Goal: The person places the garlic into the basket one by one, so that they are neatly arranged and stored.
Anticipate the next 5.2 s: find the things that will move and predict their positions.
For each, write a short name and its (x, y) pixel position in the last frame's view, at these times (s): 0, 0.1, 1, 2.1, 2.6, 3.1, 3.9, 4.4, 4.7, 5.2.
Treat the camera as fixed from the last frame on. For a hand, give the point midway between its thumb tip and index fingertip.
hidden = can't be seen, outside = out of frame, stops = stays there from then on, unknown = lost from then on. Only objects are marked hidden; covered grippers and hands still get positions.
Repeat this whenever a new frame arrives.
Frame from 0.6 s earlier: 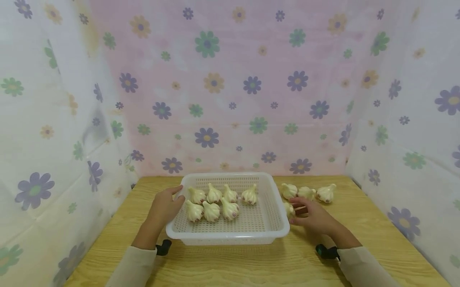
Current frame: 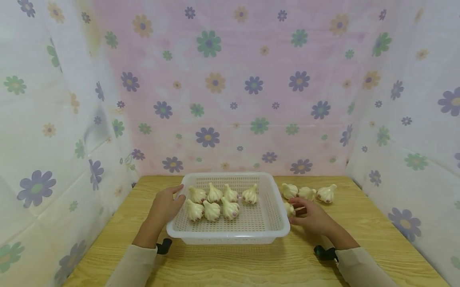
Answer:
white garlic bulb: (290, 210) (290, 210) (290, 209) (294, 198) (298, 193) (289, 182) (259, 184) (248, 190) (248, 198) (249, 206)
right hand: (293, 211) (293, 211) (296, 208) (301, 196) (304, 190) (296, 178) (263, 178) (254, 187) (252, 194) (252, 201)

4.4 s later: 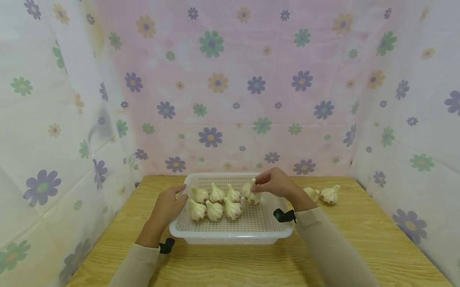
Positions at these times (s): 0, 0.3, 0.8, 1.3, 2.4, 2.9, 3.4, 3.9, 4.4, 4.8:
white garlic bulb: (250, 191) (250, 198) (251, 206) (251, 207) (249, 211) stops
right hand: (256, 187) (255, 194) (254, 202) (254, 204) (254, 206) (254, 212) (259, 210) (255, 208) (250, 195) (267, 177)

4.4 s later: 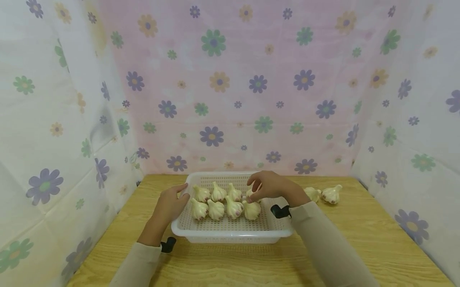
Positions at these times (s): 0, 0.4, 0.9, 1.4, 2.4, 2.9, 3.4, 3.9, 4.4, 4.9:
right hand: (251, 194) (269, 177) (296, 174) (325, 175) (350, 186) (347, 191) (344, 193) stops

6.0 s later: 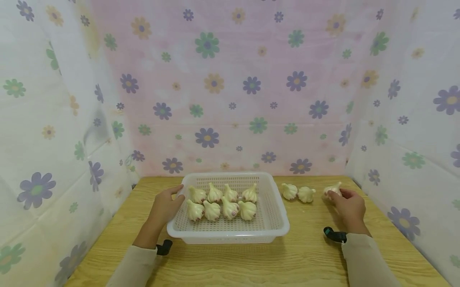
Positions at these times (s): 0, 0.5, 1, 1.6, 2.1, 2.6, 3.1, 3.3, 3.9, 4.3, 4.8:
white garlic bulb: (331, 191) (334, 186) (333, 177) (318, 167) (293, 159) (262, 157) (236, 170) (228, 178) (212, 204) (204, 214) (201, 221)
right hand: (340, 190) (342, 185) (338, 173) (322, 164) (295, 156) (262, 155) (236, 171) (228, 178) (213, 203) (210, 215) (205, 219)

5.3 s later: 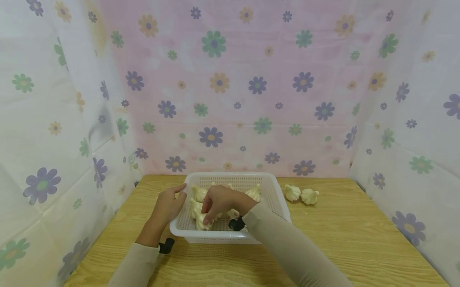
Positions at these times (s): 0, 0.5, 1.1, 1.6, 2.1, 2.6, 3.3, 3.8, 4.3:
right hand: (208, 220) (209, 223) (209, 219) (209, 214) (218, 203) (242, 191) (301, 169) (328, 170) (324, 184)

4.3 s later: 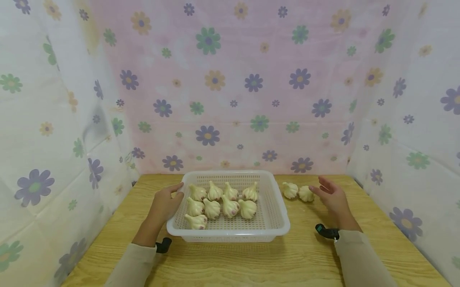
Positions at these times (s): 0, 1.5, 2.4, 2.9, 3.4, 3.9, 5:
white garlic bulb: (306, 194) (306, 193) (306, 192) (307, 192) (309, 190) (312, 182) (304, 171)
right hand: (321, 181) (313, 190) (312, 191) (313, 190) (316, 188) (320, 181) (312, 170)

